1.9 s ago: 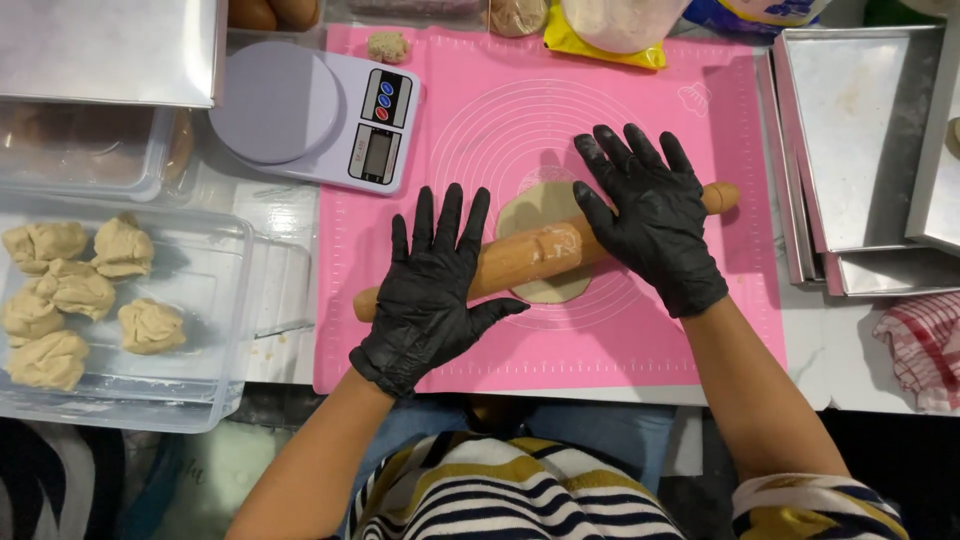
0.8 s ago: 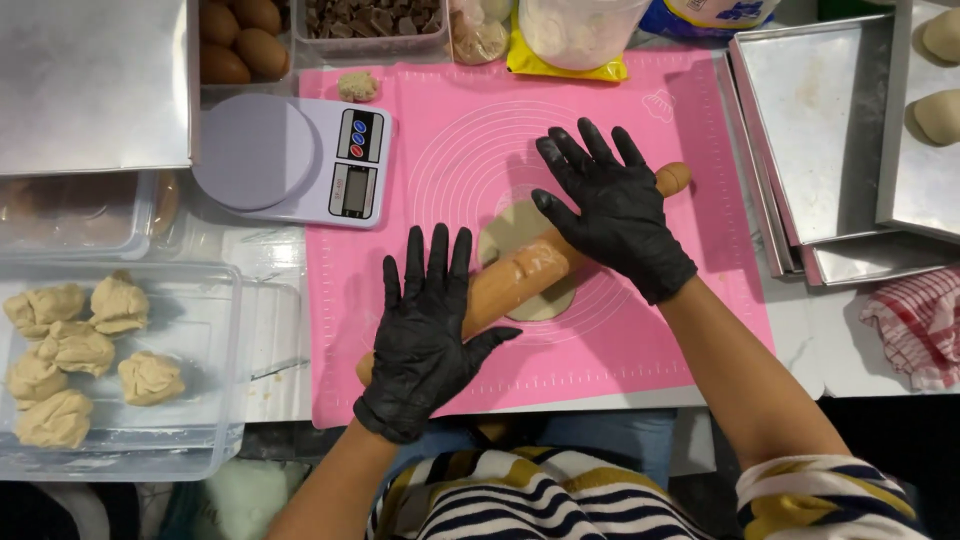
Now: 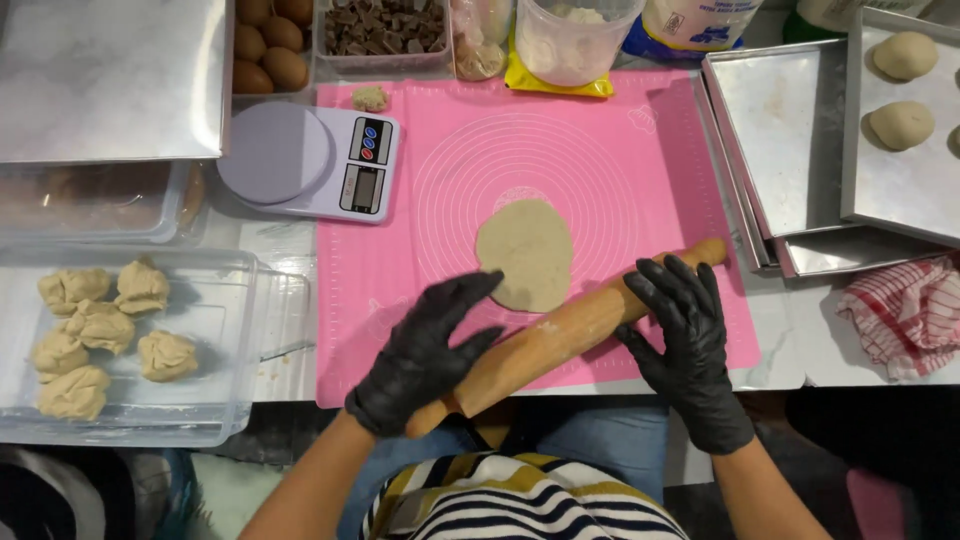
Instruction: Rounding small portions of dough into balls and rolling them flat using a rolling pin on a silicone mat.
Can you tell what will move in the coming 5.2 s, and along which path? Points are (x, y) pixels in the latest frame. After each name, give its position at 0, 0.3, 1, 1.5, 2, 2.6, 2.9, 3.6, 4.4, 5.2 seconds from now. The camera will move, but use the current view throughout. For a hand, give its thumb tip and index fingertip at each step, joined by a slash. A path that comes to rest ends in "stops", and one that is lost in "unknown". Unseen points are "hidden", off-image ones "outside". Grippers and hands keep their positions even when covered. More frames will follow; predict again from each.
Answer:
wooden rolling pin: (558, 337) (566, 344) (565, 344) (567, 347) (570, 297) (535, 233) (528, 212) (533, 242) (533, 220) (538, 221)
portion of pale dough: (525, 255) (523, 253) (546, 261) (543, 218) stops
left hand: (507, 334)/(502, 276) (508, 220)/(483, 197) (552, 240)/(561, 223) (562, 184)/(568, 154) (516, 352)/(520, 285) (538, 229)/(527, 165) (510, 147)/(497, 99) (550, 220)/(535, 175) (522, 171)/(524, 153) (544, 184)/(533, 173)
right hand: (618, 324)/(628, 274) (617, 334)/(634, 288) (622, 329)/(640, 286) (625, 323)/(647, 289) (605, 311)/(615, 243) (567, 176)/(567, 161) (540, 130)/(556, 147) (571, 185)/(566, 158) (561, 143)/(580, 152) (583, 139)/(597, 157)

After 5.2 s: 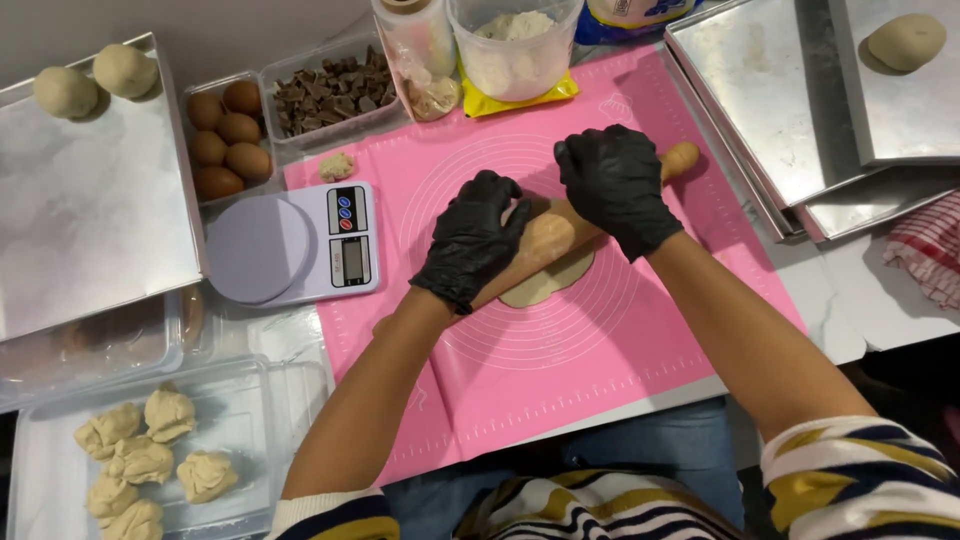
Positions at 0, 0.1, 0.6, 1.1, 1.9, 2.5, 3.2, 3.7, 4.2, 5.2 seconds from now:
wooden rolling pin: (535, 245) (547, 250) (548, 241) (560, 263) (536, 202) (544, 222) (538, 186) (541, 207) (551, 266) (530, 164)
left hand: (531, 208)/(517, 198) (546, 224)/(535, 208) (543, 248)/(519, 212) (569, 299)/(535, 227) (514, 166)/(497, 120) (527, 200)/(500, 161) (491, 116)/(466, 82) (505, 161)/(466, 110) (542, 281)/(501, 223) (545, 206)/(530, 214)
right hand: (561, 148)/(580, 162) (576, 163)/(601, 177) (579, 158)/(600, 171) (593, 210)/(583, 192) (555, 118)/(580, 131) (573, 163)/(584, 156) (566, 86)/(583, 105) (570, 139)/(577, 115) (592, 249)/(583, 204) (572, 193)/(556, 110)

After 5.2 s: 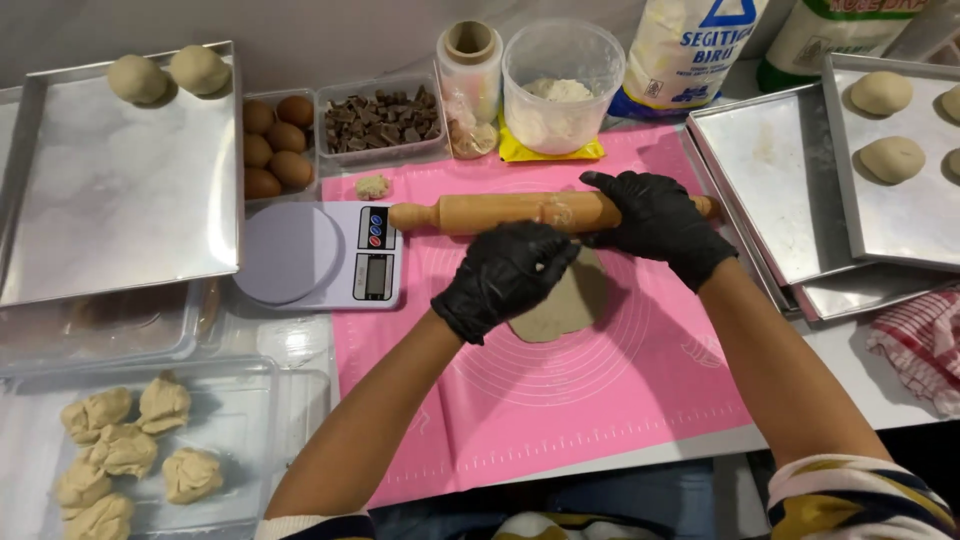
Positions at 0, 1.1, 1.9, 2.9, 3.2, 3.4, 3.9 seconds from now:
wooden rolling pin: (552, 213) (712, 275) (716, 260) stops
small chocolate chunk: hidden hidden hidden (464, 182) (540, 275) (543, 285) (547, 283)
left hand: (570, 252)/(555, 257) (562, 294)/(558, 235) (398, 214)/(422, 207) (409, 200)/(437, 197) (414, 199)/(442, 193) (420, 198)/(447, 193) (517, 230)/(514, 224)
right hand: (589, 245)/(584, 169) (697, 309)/(742, 274) (421, 129)/(414, 120) (459, 186)/(457, 174) (530, 271)/(536, 265) (537, 285)/(538, 274) (554, 241)/(545, 212)

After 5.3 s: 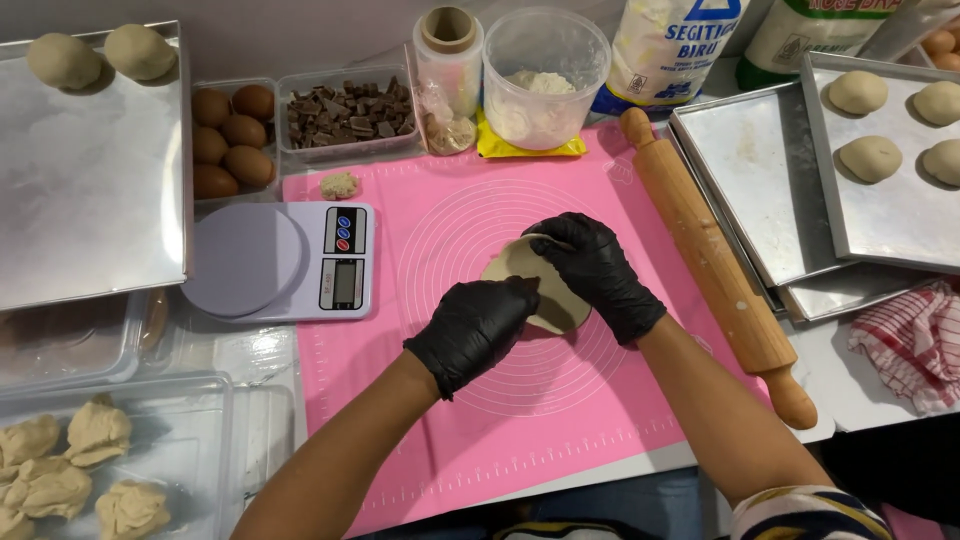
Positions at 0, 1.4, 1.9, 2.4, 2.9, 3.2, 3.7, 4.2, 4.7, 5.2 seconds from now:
portion of pale dough: (537, 285) (536, 281) (541, 285) (529, 268) (517, 265) (512, 262) (513, 263) (519, 266) (513, 271) (509, 274)
left hand: (534, 319)/(532, 317) (529, 264)/(517, 236) (530, 268)/(526, 255) (512, 248)/(510, 229) (493, 243)/(493, 239) (492, 242)/(491, 234) (508, 249)/(509, 237) (523, 257)/(519, 244) (526, 272)/(513, 244) (521, 264)/(509, 247)
right hand: (528, 244)/(528, 232) (534, 267)/(529, 250) (570, 292)/(553, 256) (546, 236)/(544, 220) (537, 288)/(535, 251) (533, 279)/(538, 254) (533, 254)/(531, 236) (523, 262)/(523, 238) (520, 274)/(516, 247) (523, 264)/(523, 249)

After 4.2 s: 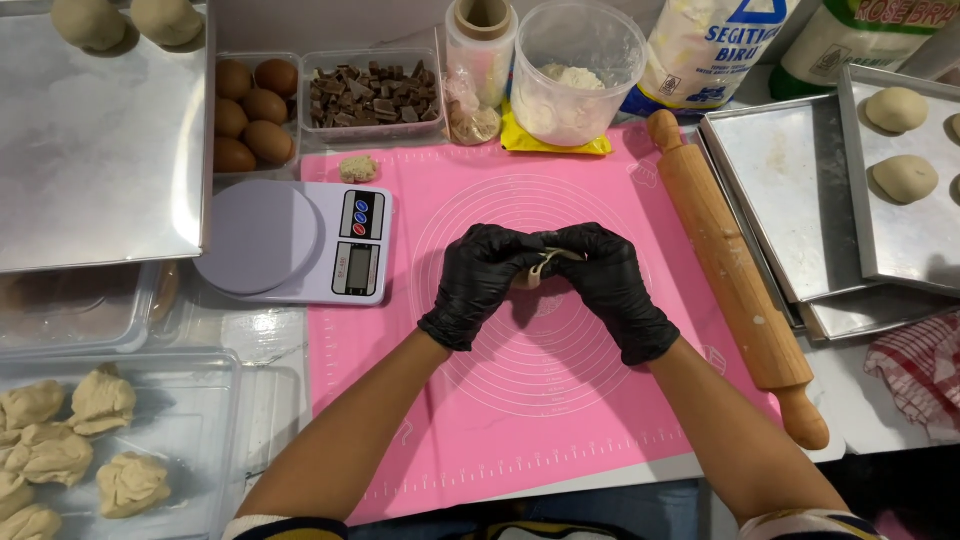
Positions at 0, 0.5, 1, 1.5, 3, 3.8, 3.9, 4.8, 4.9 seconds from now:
portion of pale dough: (540, 267) (534, 272) (529, 274) (547, 268) (518, 274) (531, 274) stops
left hand: (544, 258)/(541, 244) (546, 273)/(536, 244) (542, 265)/(530, 247) (541, 264)/(539, 243) (485, 268)/(493, 269) (535, 253)/(527, 247) (538, 257)/(529, 249) (531, 276)/(525, 246) (528, 268)/(525, 246)
right hand: (542, 263)/(544, 238) (539, 275)/(537, 248) (542, 265)/(544, 249) (561, 279)/(556, 231) (533, 276)/(534, 246) (539, 263)/(544, 245) (537, 264)/(546, 244) (537, 261)/(530, 250) (544, 256)/(538, 245)

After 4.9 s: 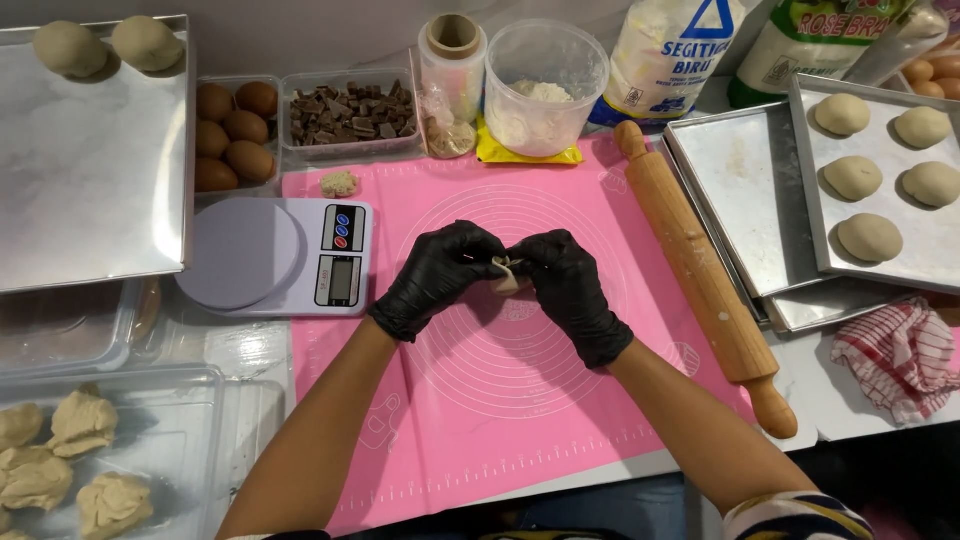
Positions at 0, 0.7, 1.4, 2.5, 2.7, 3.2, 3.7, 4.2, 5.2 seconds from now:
portion of pale dough: (509, 276) (512, 272) (512, 280) (528, 263) (544, 264) (517, 295) (515, 301) (498, 291) (493, 271)
left hand: (505, 274)/(501, 252) (501, 267)/(500, 251) (483, 232)/(482, 223) (535, 271)/(523, 219) (486, 234)/(478, 197) (468, 219)/(465, 202) (468, 220)/(471, 206) (460, 218)/(463, 205) (452, 218)/(453, 202)
right hand: (521, 262)/(515, 252) (496, 288)/(504, 248) (510, 267)/(506, 255) (494, 270)/(506, 231) (527, 257)/(519, 239) (502, 275)/(499, 272) (487, 305)/(498, 290) (466, 297)/(491, 290) (467, 291)/(472, 256)

